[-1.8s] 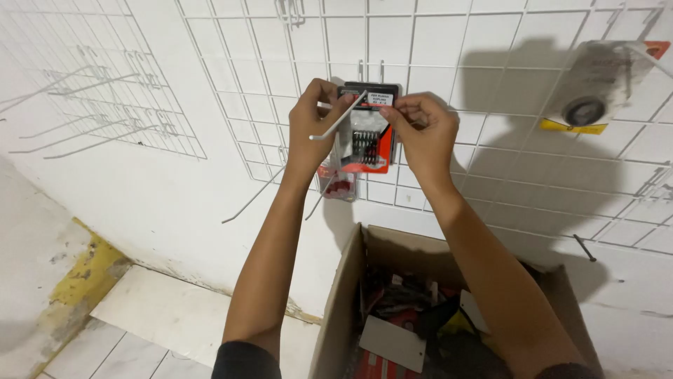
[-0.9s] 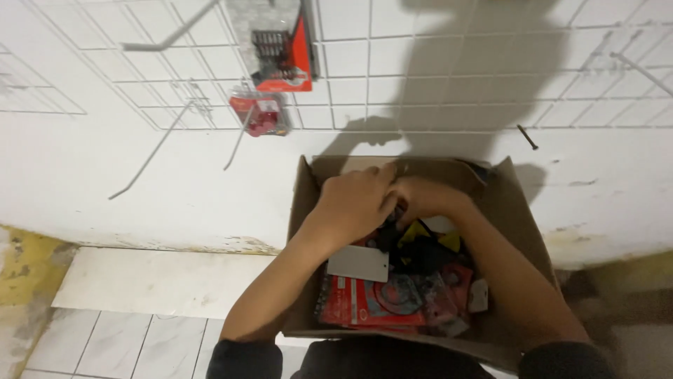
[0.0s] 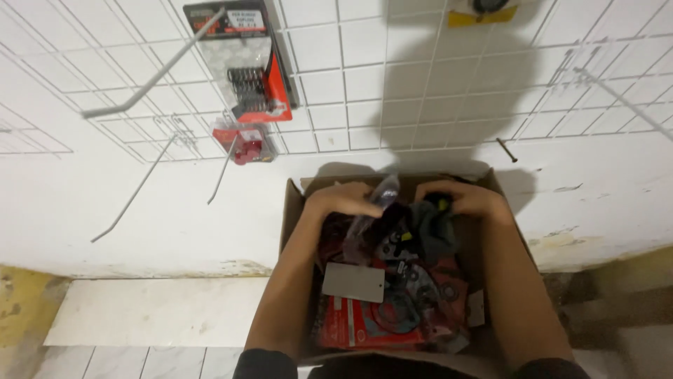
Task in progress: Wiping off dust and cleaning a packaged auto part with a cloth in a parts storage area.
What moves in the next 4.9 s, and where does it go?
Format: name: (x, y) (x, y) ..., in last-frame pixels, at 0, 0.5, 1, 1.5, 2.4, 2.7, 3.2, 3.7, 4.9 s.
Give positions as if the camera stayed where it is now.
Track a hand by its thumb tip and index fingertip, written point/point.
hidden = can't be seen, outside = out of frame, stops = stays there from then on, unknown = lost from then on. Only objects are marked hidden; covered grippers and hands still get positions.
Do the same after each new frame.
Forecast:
black auto part in clear plastic bag: (373, 221) (398, 167) (391, 162) (388, 182) (360, 181) (369, 186) (367, 188) (398, 191) (414, 198)
grey and yellow cloth: (432, 225) (437, 152) (401, 186) (396, 208) (379, 239) (380, 253) (431, 196) (432, 181) (457, 162)
left hand: (397, 214)/(369, 195) (385, 156)/(400, 156) (363, 149)/(385, 147) (365, 136)/(366, 141) (315, 160)/(340, 149) (317, 178)/(342, 157) (337, 173)/(366, 153) (404, 174)/(395, 177) (428, 222)/(429, 176)
right hand: (436, 219)/(410, 194) (457, 186)/(438, 141) (396, 226)/(417, 188) (383, 232)/(404, 206) (392, 248)/(386, 236) (371, 295)/(373, 270) (425, 228)/(438, 211) (421, 210)/(446, 189) (459, 180)/(467, 169)

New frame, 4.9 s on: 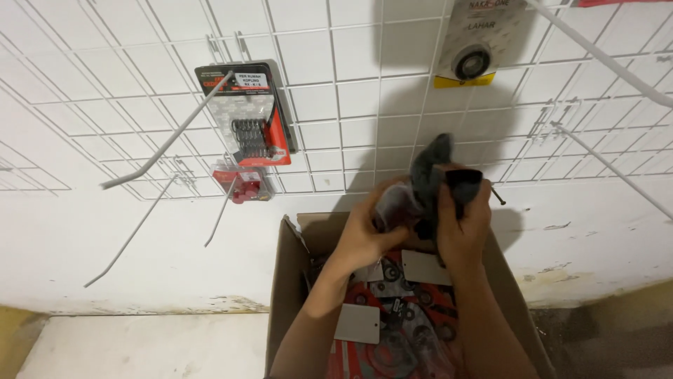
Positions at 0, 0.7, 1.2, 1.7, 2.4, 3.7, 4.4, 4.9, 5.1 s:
black auto part in clear plastic bag: (394, 206) (396, 207) (386, 196) (382, 200) (337, 195) (418, 202) (353, 193) (369, 218) (359, 209)
grey and yellow cloth: (437, 184) (428, 196) (440, 193) (429, 200) (404, 219) (429, 266) (454, 229) (397, 227) (391, 218)
left hand: (410, 232)/(409, 183) (413, 230)/(408, 206) (402, 221)/(396, 199) (399, 195)/(392, 179) (299, 187)/(333, 171) (397, 202)/(375, 147) (284, 173)/(304, 164) (361, 189)/(390, 158) (341, 168)/(362, 153)
right hand: (441, 187)/(449, 176) (404, 213)/(432, 198) (435, 196)/(447, 190) (408, 197)/(424, 185) (382, 236)/(395, 222) (429, 192)/(443, 190) (502, 198)/(485, 185) (371, 261)/(393, 213) (376, 254)/(385, 207)

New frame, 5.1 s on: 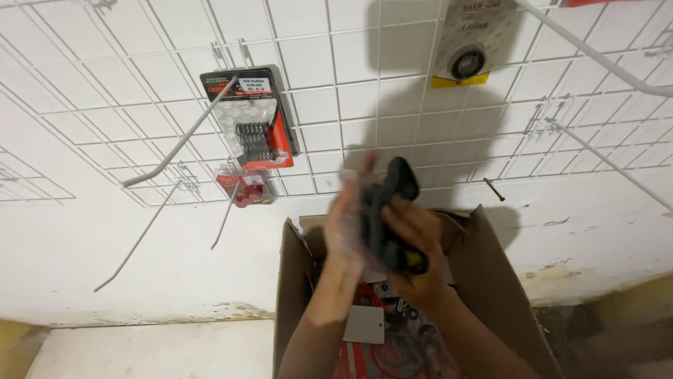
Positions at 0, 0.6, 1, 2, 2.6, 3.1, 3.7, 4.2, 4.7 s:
black auto part in clear plastic bag: (360, 211) (349, 212) (366, 224) (395, 200) (401, 206) (396, 202) (393, 202) (347, 186) (358, 176)
grey and yellow cloth: (391, 219) (387, 237) (407, 245) (468, 217) (434, 232) (433, 226) (427, 238) (399, 245) (388, 241)
left hand: (341, 171)/(362, 156) (321, 163)/(360, 135) (361, 184)/(392, 158) (364, 181)/(367, 168) (414, 182)/(422, 167) (392, 199)/(415, 164) (392, 199)/(407, 168) (282, 167)/(328, 142) (322, 171)/(338, 157)
right hand: (377, 255)/(385, 208) (385, 274)/(382, 247) (383, 234)/(395, 190) (459, 188)/(477, 187) (414, 227)/(423, 205) (397, 242)/(396, 207) (413, 209)/(413, 185) (381, 271)/(376, 239) (367, 263)/(374, 221)

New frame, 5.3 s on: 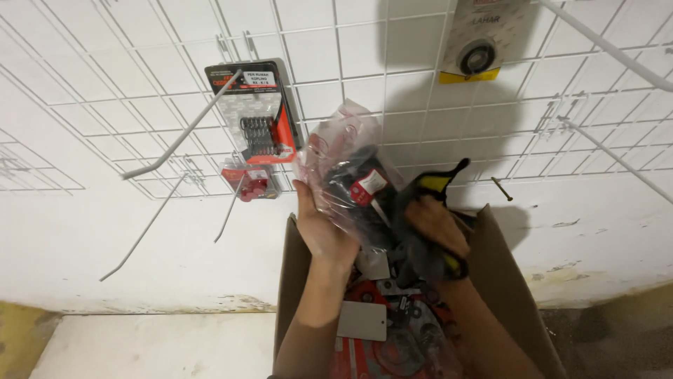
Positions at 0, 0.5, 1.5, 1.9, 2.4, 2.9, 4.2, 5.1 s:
black auto part in clear plastic bag: (350, 179) (357, 192) (359, 177) (363, 176) (347, 173) (352, 166) (388, 173) (385, 166)
grey and yellow cloth: (426, 230) (436, 229) (413, 254) (424, 240) (412, 250) (410, 227) (425, 228) (406, 231)
left hand: (290, 181)/(316, 143) (288, 181)/(329, 152) (371, 186)/(366, 180) (387, 188)/(381, 183) (386, 189)/(369, 180) (362, 172)/(339, 165) (394, 212)/(384, 179) (351, 172)/(364, 154)
right hand: (407, 236)/(393, 223) (444, 208)/(456, 203) (418, 247)/(430, 227) (416, 217)/(436, 180) (389, 250)/(392, 218) (400, 229)/(396, 203) (396, 232)/(400, 189) (385, 246)/(378, 206)

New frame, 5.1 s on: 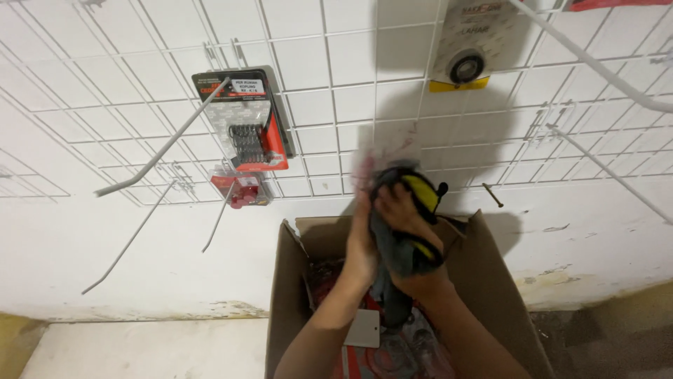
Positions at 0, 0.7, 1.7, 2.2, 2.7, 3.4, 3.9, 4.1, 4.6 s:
black auto part in clear plastic bag: (385, 168) (383, 176) (396, 187) (419, 171) (397, 202) (404, 208) (428, 175) (402, 211) hidden
grey and yellow cloth: (405, 234) (428, 236) (433, 223) (415, 234) (445, 223) (439, 223) (410, 241) (439, 220) (422, 239)
left hand: (350, 175)/(364, 156) (407, 200)/(383, 170) (408, 223)/(388, 167) (413, 227)/(392, 180) (426, 222)/(405, 189) (419, 225)/(403, 186) (424, 222)/(412, 184) (422, 220)/(409, 186) (416, 219)/(409, 199)
right hand: (384, 249)/(377, 208) (409, 220)/(417, 179) (435, 232)/(434, 217) (392, 228)/(387, 208) (423, 203)/(428, 181) (419, 218)/(420, 196) (406, 224)/(411, 204) (429, 221)/(435, 203) (419, 240)/(418, 228)

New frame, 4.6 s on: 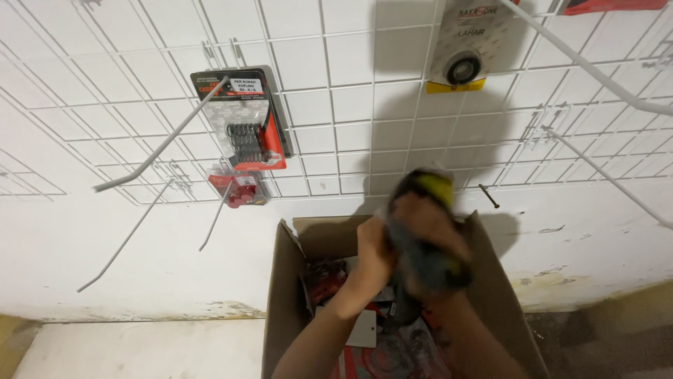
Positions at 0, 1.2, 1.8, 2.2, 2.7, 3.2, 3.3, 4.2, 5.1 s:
black auto part in clear plastic bag: hidden (394, 190) (350, 183) (392, 168) (334, 176) (390, 174) (383, 174) (360, 195) (362, 172)
grey and yellow cloth: (423, 242) (431, 246) (411, 260) (441, 241) (436, 281) (419, 235) (409, 235) (427, 243) (388, 225)
left hand: (417, 221)/(411, 202) (424, 226)/(406, 197) (363, 187)/(346, 173) (375, 194)/(324, 178) (336, 195)/(341, 178) (382, 223)/(383, 202) (353, 199)/(367, 187) (326, 201)/(357, 191) (358, 224)/(364, 203)
right hand: (420, 243)/(419, 231) (429, 209)/(425, 220) (382, 233)/(400, 228) (421, 212)/(443, 204) (427, 265)/(421, 249) (384, 248)/(389, 205) (380, 249)/(379, 206) (404, 241)/(395, 223) (365, 245)/(364, 195)

